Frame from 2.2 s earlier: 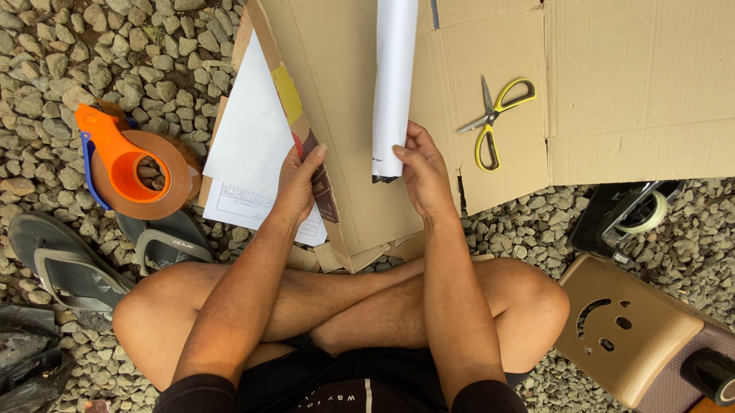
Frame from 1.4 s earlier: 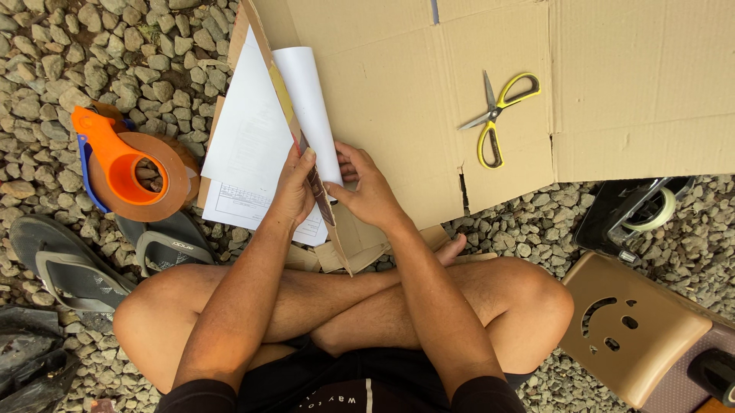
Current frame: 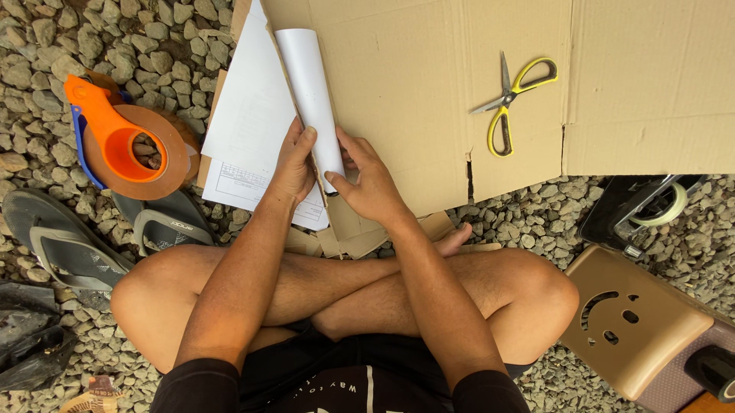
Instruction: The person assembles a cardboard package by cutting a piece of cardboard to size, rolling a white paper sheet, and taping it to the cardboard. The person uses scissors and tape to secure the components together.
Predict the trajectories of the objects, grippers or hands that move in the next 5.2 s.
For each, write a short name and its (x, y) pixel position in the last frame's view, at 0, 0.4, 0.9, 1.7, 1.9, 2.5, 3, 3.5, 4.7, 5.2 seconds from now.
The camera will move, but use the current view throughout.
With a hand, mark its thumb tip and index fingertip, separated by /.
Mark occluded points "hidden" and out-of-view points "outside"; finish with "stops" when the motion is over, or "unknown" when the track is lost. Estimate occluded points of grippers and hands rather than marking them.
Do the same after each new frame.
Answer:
rolled white paper: (312, 109) (321, 106) (319, 106) (319, 106) (319, 106) (317, 108) (374, 82) (351, 88) (324, 86) (317, 88)
left hand: (311, 128)/(317, 109) (329, 126)/(316, 108) (327, 125)/(316, 110) (327, 126)/(315, 113) (327, 126)/(315, 112) (319, 122)/(319, 114) (306, 118)/(312, 104) (299, 141)/(281, 101) (314, 143)/(290, 101) (309, 140)/(282, 96)
right hand: (330, 176)/(338, 126) (336, 174)/(340, 126) (334, 175)/(337, 127) (334, 177)/(339, 127) (334, 176)/(338, 126) (330, 175)/(341, 125) (367, 144)/(384, 107) (351, 153)/(368, 112) (325, 149)/(346, 113) (321, 150)/(339, 115)

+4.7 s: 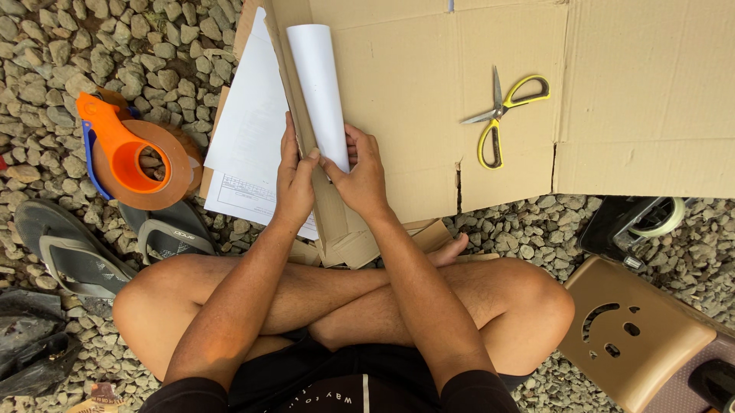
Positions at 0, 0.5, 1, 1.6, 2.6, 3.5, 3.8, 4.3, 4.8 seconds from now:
rolled white paper: (322, 100) (316, 102) (314, 103) (307, 106) (312, 105) (312, 102) (313, 100) (312, 103) (402, 50)
yellow-handled scissors: (500, 112) (500, 112) (500, 112) (500, 112) (500, 112) (555, 192) (555, 236) (532, 240) (532, 240)
left hand: (312, 154)/(289, 114) (307, 151)/(282, 110) (314, 140)/(290, 103) (314, 143)/(282, 107) (320, 142)/(287, 105) (319, 139)/(287, 105) (320, 139)/(289, 105) (311, 135)/(287, 105) (284, 122)/(311, 114)
right hand: (323, 160)/(344, 125) (319, 161)/(337, 127) (326, 160)/(334, 126) (320, 162)/(325, 127) (399, 126)/(412, 113) (543, 209)/(558, 208) (545, 253)/(564, 249) (336, 163)/(358, 138) (435, 100)/(444, 86)

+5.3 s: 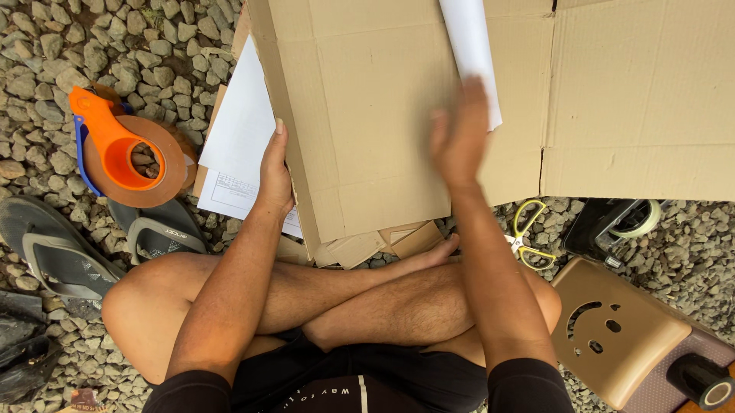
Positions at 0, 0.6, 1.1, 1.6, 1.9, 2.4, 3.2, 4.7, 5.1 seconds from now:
left hand: (279, 122)/(305, 117) (349, 135)/(309, 110) (383, 140)/(327, 105) (365, 142)/(318, 101) (361, 132)/(323, 97) (358, 150)/(324, 110) (361, 155)/(329, 117) (361, 142)/(322, 105) (359, 145)/(319, 104)
right hand: (438, 111)/(463, 81) (355, 146)/(339, 119) (369, 130)/(372, 108) (380, 130)/(378, 118) (337, 134)/(358, 123) (312, 48)/outside (334, 69)/(348, 27) (366, 136)/(367, 128) (360, 91)/(351, 78)

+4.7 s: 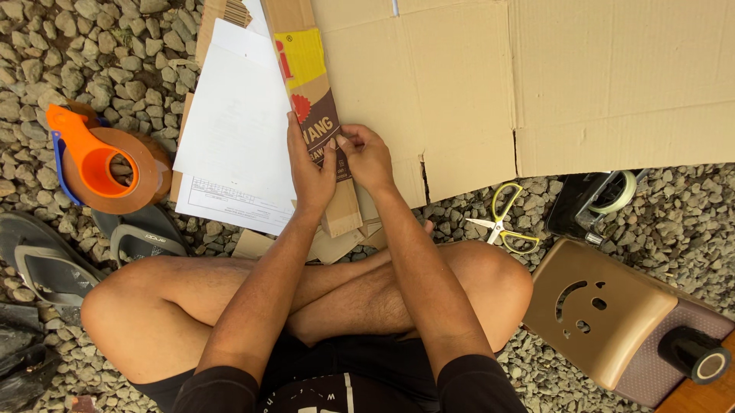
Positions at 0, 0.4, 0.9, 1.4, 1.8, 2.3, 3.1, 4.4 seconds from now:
rolled white paper: hidden hidden hidden hidden (295, 61) (281, 140) (309, 184) (260, 277)
large flattened cardboard box: (462, 80) (460, 79) (461, 80) (461, 84) (453, 88) (447, 136) (428, 209) (495, 283)
left hand: (330, 137)/(287, 104) (328, 140)/(284, 103) (333, 142)/(288, 104) (335, 137)/(277, 122) (306, 154)/(300, 141) (279, 198)/(289, 189) (298, 242)/(319, 227) (282, 361)/(298, 294)
right hand: (335, 132)/(337, 124) (322, 87)/(315, 76) (325, 95)/(333, 84) (336, 137)/(327, 153) (330, 175)/(336, 183) (469, 347)/(527, 291) outside/(476, 379) (247, 402)/(242, 357)

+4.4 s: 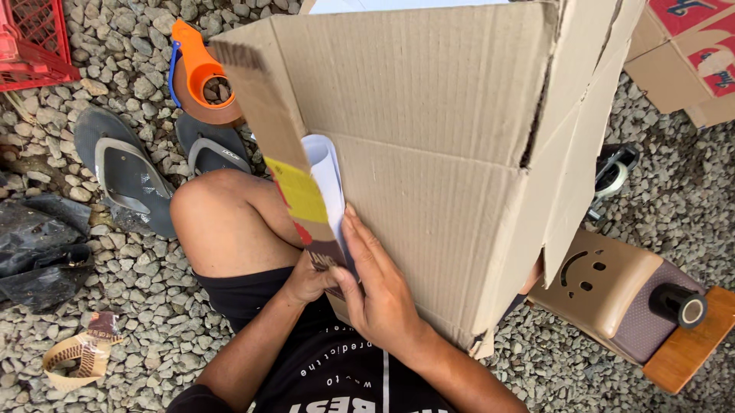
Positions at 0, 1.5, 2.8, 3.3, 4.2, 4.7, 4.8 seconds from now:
large flattened cardboard box: (546, 189) (516, 184) (471, 120) (492, 53) (457, 71) stops
left hand: (335, 278)/(346, 232) (350, 264)/(343, 245) (330, 161)/(326, 139) (356, 108)/(336, 84) (350, 116)/(320, 67) (354, 95)/(345, 73) (355, 94)/(346, 74)
right hand: (337, 269)/(348, 219) (338, 320)/(359, 275) (582, 211)/(596, 195) (593, 134)/(621, 122) (322, 170)/(345, 127) (330, 153)/(352, 129) (330, 154)/(352, 130)

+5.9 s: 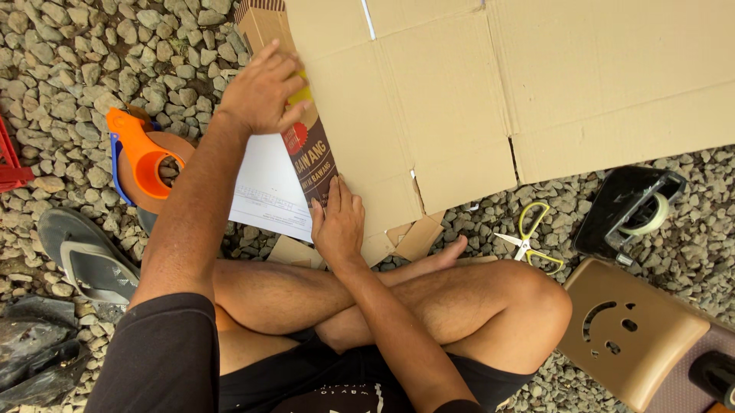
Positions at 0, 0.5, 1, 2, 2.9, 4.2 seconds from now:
yellow-handled scissors: (525, 244) (525, 244) (525, 244) (525, 244) (525, 244) (488, 199)
left hand: (315, 100)/(303, 77) (299, 75)/(288, 67) (319, 95)/(305, 95) (320, 134)/(266, 82) (311, 138)/(262, 95) (321, 130)/(270, 81)
right hand: (316, 205)/(335, 178) (317, 207)/(336, 181) (318, 205)/(336, 177) (315, 201)/(334, 170) (561, 231)/(553, 220) (478, 210)/(467, 201)

